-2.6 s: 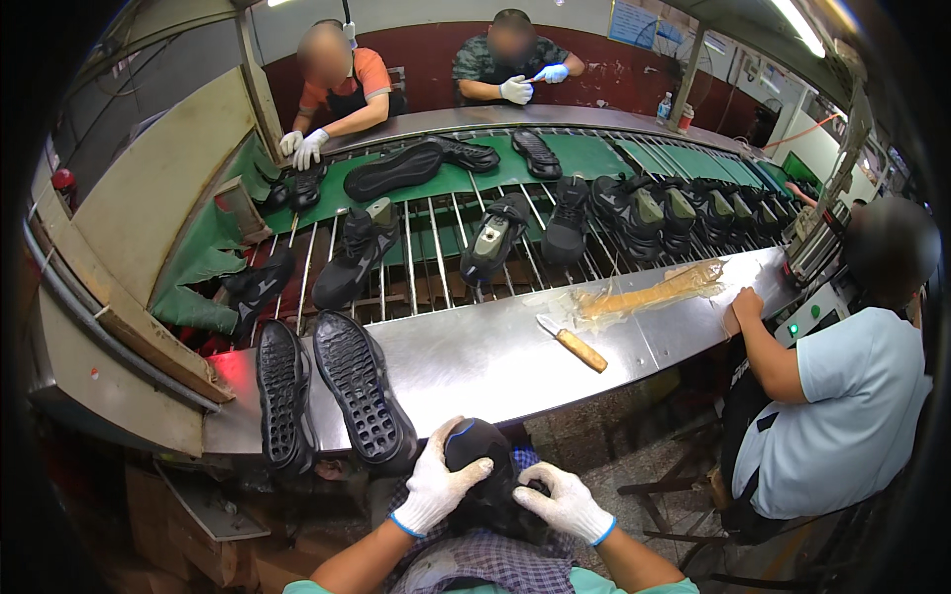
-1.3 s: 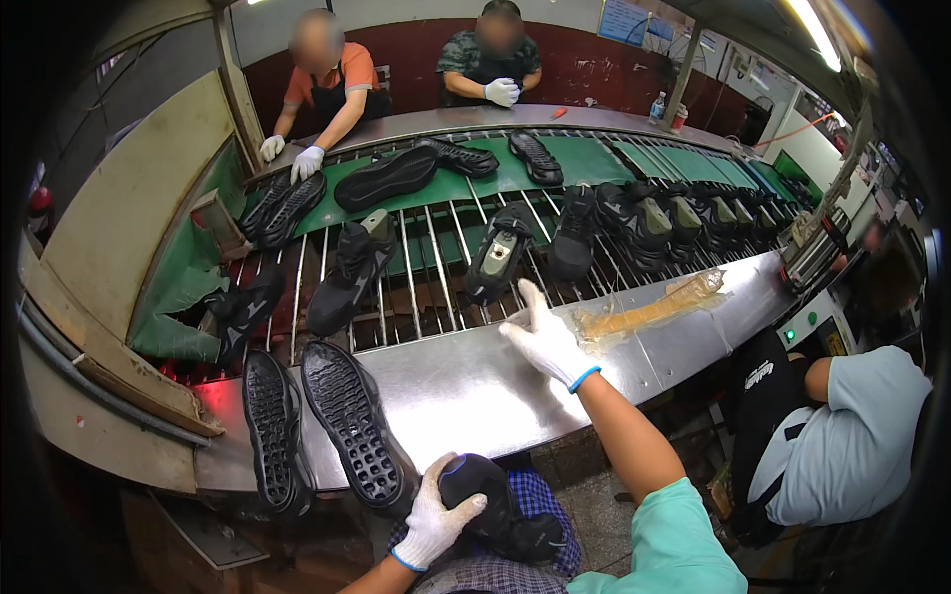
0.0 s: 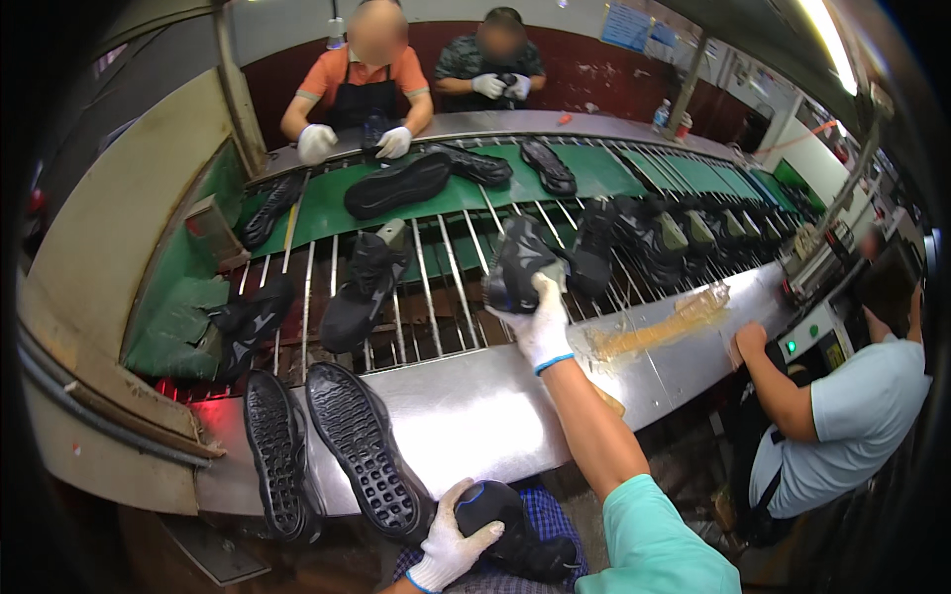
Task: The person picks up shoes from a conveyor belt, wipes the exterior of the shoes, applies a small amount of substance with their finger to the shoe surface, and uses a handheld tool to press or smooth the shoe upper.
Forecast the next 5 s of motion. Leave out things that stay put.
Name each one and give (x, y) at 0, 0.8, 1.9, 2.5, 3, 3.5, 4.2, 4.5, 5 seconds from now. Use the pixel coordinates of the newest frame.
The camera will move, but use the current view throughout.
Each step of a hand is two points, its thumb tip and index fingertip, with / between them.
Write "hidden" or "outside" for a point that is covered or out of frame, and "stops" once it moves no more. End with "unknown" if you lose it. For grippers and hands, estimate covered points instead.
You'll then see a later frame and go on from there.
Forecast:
black shoe upper on a last: (513, 532) (510, 530) (519, 530) (520, 532) (529, 496) (538, 478) (545, 358) (519, 333) (559, 260)
black shoe upper on a last: (523, 264) (391, 206) (270, 258) stops
black shoe upper on a last: (364, 285) (364, 285) (389, 279) (401, 280) stops
left hand: (503, 527)/(463, 483) (503, 531)/(471, 480) (514, 533)/(476, 485) (517, 529)/(484, 481) (503, 485)/(469, 428) (486, 430)/(475, 399) (458, 379)/(452, 340) (505, 402)/(455, 355) (359, 350)/(344, 319)
right hand: (530, 275)/(528, 264) (387, 212)/(396, 211) (368, 296)/(418, 281) (397, 322)/(412, 309) (563, 507)/(549, 487) (606, 495)/(539, 504) (659, 384)/(619, 349) (528, 335)/(522, 316) (550, 243)/(582, 236)

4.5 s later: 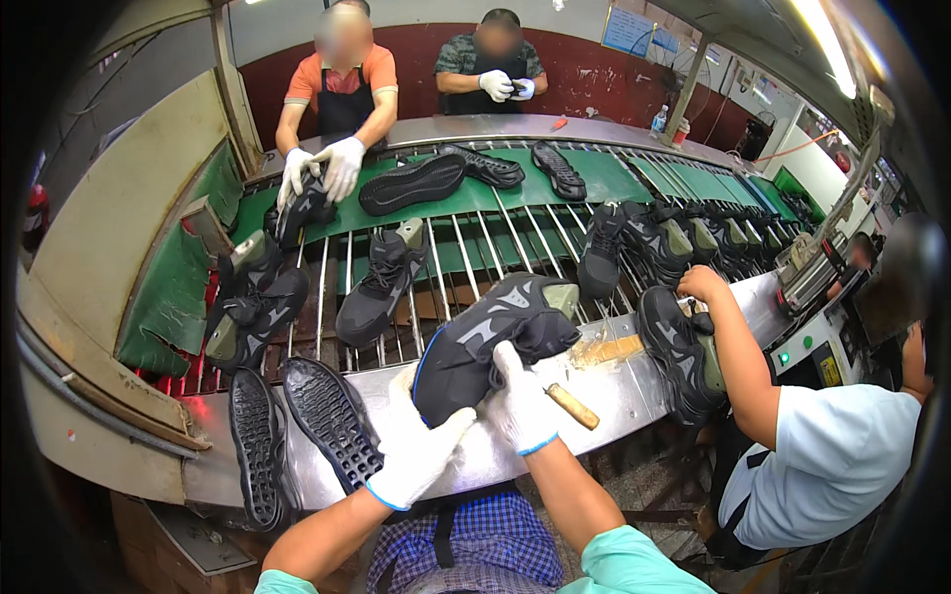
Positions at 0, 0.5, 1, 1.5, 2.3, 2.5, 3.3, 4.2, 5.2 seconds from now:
black shoe upper on a last: (487, 342) (539, 265) (550, 261) stops
black shoe upper on a last: (380, 282) (380, 282) (380, 282) (413, 291) (506, 543) (539, 514) (528, 530) (509, 559) (559, 541)
black rubber sole: (333, 423) (333, 423) (333, 423) (333, 423) (333, 423) (333, 423) (441, 519) (483, 501) (523, 523)
left hand: (472, 410)/(425, 361) (334, 354)/(322, 323) (261, 389)/(242, 358) (338, 481)/(314, 449) (484, 511)/(467, 456) (478, 473)/(447, 424) (447, 496)/(440, 442) (461, 513)/(481, 483) (501, 538)/(517, 490)
right hand: (498, 344)/(495, 323) (532, 249)/(566, 243) (408, 268)/(437, 216) (431, 284)/(443, 270) (594, 457)/(561, 460) (560, 496)/(529, 496) (549, 516)/(508, 511) (546, 541)/(503, 519) (587, 524)/(543, 520)

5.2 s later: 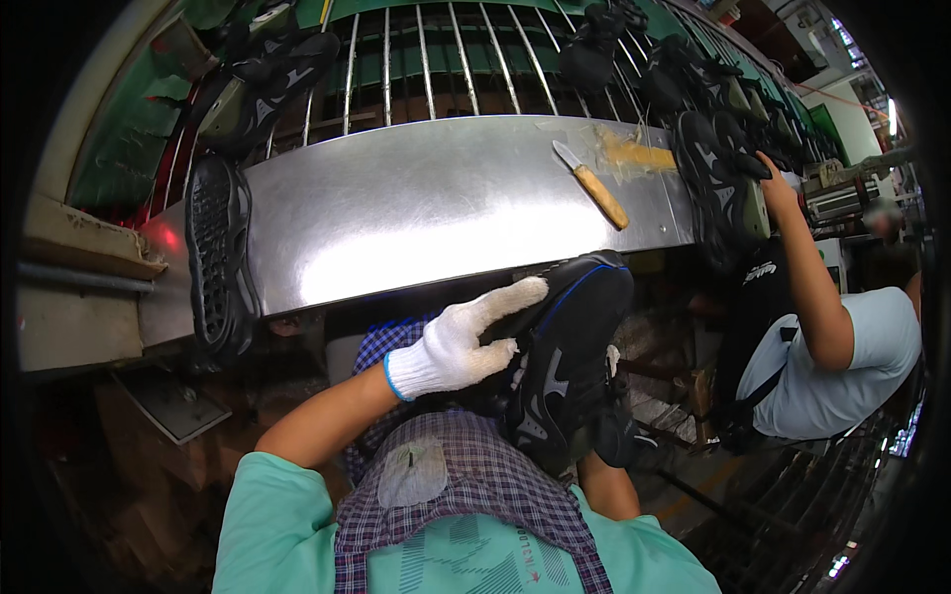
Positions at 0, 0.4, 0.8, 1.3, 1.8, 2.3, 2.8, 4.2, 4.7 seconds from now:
black shoe upper on a last: (572, 364) (572, 366) (576, 367) (575, 355) (491, 363) (421, 389) (419, 372) (419, 388) (419, 388)
black rubber sole: (532, 334) (531, 332) (534, 339) (527, 320) (422, 352) (484, 321) (492, 340) (513, 362) (507, 382)
left hand: (506, 350)/(531, 286) (513, 360)/(530, 289) (524, 363)/(543, 295) (502, 387)/(527, 345) (515, 232)/(535, 204) (403, 320)/(398, 231) (417, 314)/(411, 246) (444, 230)/(427, 241) (450, 224)/(427, 239)
right hand: (600, 350)/(548, 338) (603, 349)/(551, 336) (590, 327)/(538, 315) (583, 321)/(533, 309) (543, 310)/(495, 301) (498, 461)/(495, 374) (482, 304)/(465, 258) (471, 274)/(454, 228) (485, 354)/(471, 282)

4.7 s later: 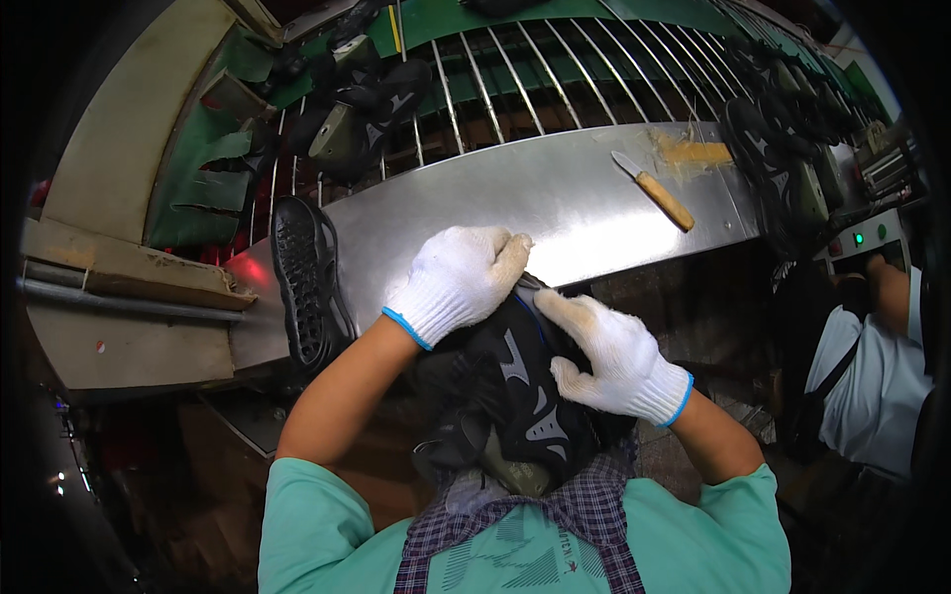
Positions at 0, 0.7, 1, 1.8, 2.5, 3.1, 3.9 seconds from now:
black shoe upper on a last: (505, 394) (506, 395) (507, 401) (515, 386) (504, 387) (563, 340) (560, 329)
black rubber sole: (587, 386) (602, 391) (577, 408) (609, 358) (585, 422) (594, 425) (587, 395)
left hand: (526, 243)/(507, 257) (422, 231)/(467, 215) (410, 250)/(461, 217) (547, 416)/(545, 318) (466, 322)/(481, 311) (576, 444)/(561, 392) (577, 427)/(556, 356)
right hand: (565, 361)/(549, 295) (506, 255)/(498, 237) (535, 384)/(527, 265) (646, 300)/(599, 274) (634, 446)/(615, 429) (597, 457)/(604, 380) (594, 434)/(609, 345)

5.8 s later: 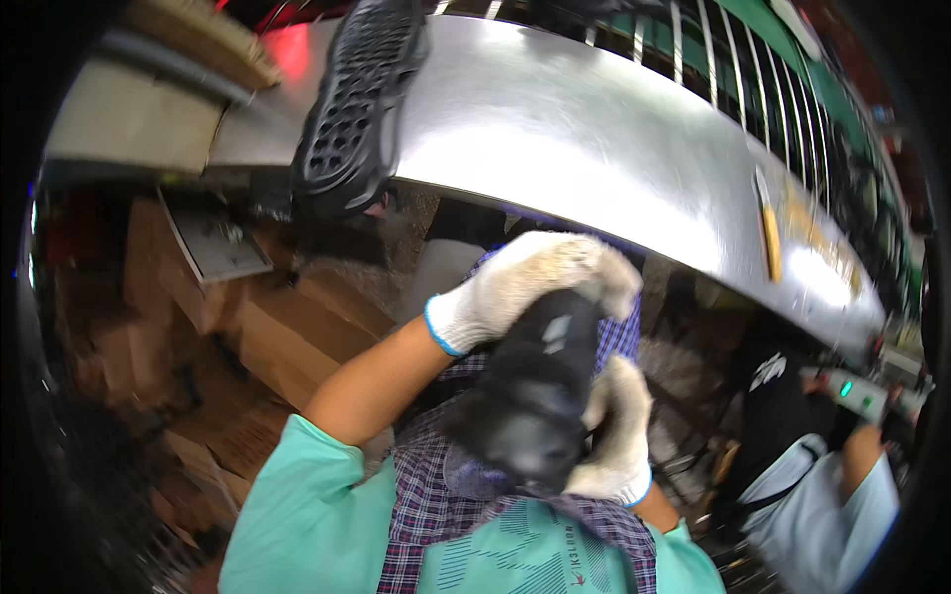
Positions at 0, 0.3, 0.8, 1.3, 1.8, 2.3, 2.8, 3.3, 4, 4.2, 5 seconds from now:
black shoe upper on a last: (538, 364) (549, 384) (561, 377) (685, 152) (580, 210) (635, 167) (779, 135) (751, 141) (662, 203) (648, 197) (620, 193)
black rubber sole: (520, 438) (521, 491) (536, 478) (734, 79) (618, 151) (680, 82) (840, 145) (801, 118) (685, 141) (665, 126) (672, 137)
knife with wooden handle: (768, 226) (768, 226) (768, 226) (768, 226) (774, 223) (808, 266) (808, 266) (786, 246) (764, 228) (781, 260) (703, 249)
left hand: (591, 273)/(620, 286) (544, 329)/(591, 341) (555, 302)/(567, 347) (612, 9)/(580, 19) (526, 195)/(479, 148) (656, 198)/(573, 89) (808, 230)/(848, 153) (793, 266)/(855, 221) (598, 206)/(605, 87) (586, 204)/(592, 80) (644, 167)/(658, 100)
right hand: (537, 472)/(619, 352) (531, 504)/(580, 419) (564, 497)/(635, 418) (788, 166)/(795, 112) (759, 254)/(772, 231) (723, 154)/(747, 89) (821, 198)/(855, 167) (824, 197)/(830, 169) (762, 261)/(771, 235) (768, 275)/(775, 252) (684, 274)/(690, 250)

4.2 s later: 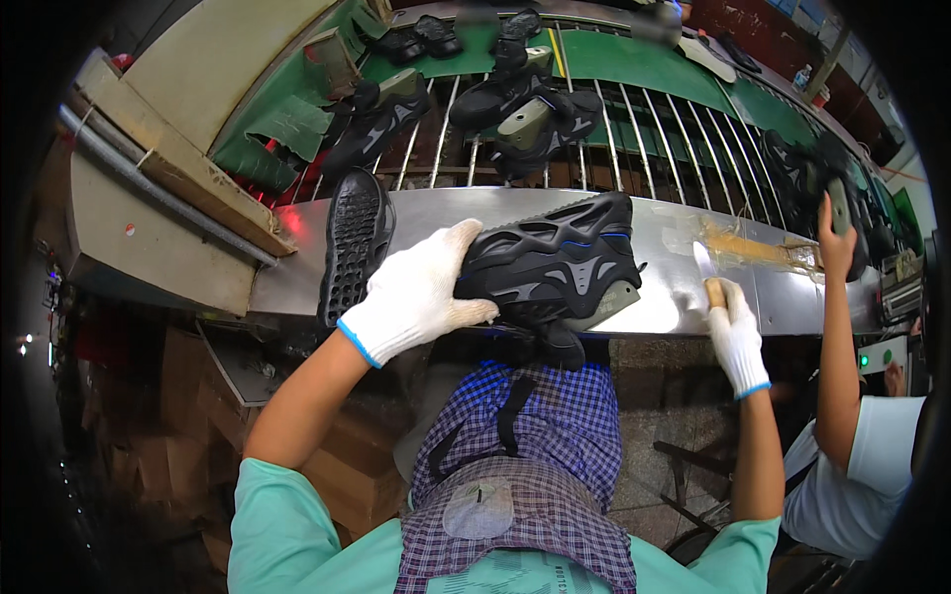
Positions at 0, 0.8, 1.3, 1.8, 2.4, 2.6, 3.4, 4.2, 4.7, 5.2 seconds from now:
black shoe upper on a last: (550, 290) (528, 294) (526, 293) (530, 282) (524, 281) (528, 286) (523, 280) (507, 291) (480, 275) (473, 243)
black rubber sole: (547, 230) (561, 235) (602, 220) (598, 207) (584, 203) (585, 208) (570, 204) (564, 216) (486, 225) (500, 191)
knife with wooden handle: (712, 285) (603, 312) (624, 269) (623, 256) (611, 244) (618, 247) (614, 244) (607, 295) (700, 296) (700, 296)
left hand: (494, 312)/(477, 222) (526, 271)/(534, 213) (599, 292)/(606, 186) (593, 278)/(592, 176) (586, 275)/(583, 176) (584, 276)/(584, 179) (574, 260)/(577, 179) (556, 284)/(582, 244) (519, 373)/(538, 336) (473, 302)/(465, 228)
right hand: (709, 305)/(709, 281) (594, 338)/(606, 317) (616, 284)/(600, 296) (613, 267)/(606, 276) (602, 261)/(608, 263) (606, 264)/(617, 262) (598, 259)/(600, 270) (605, 305)/(599, 313) (618, 246)/(632, 219) (577, 226)/(579, 188)

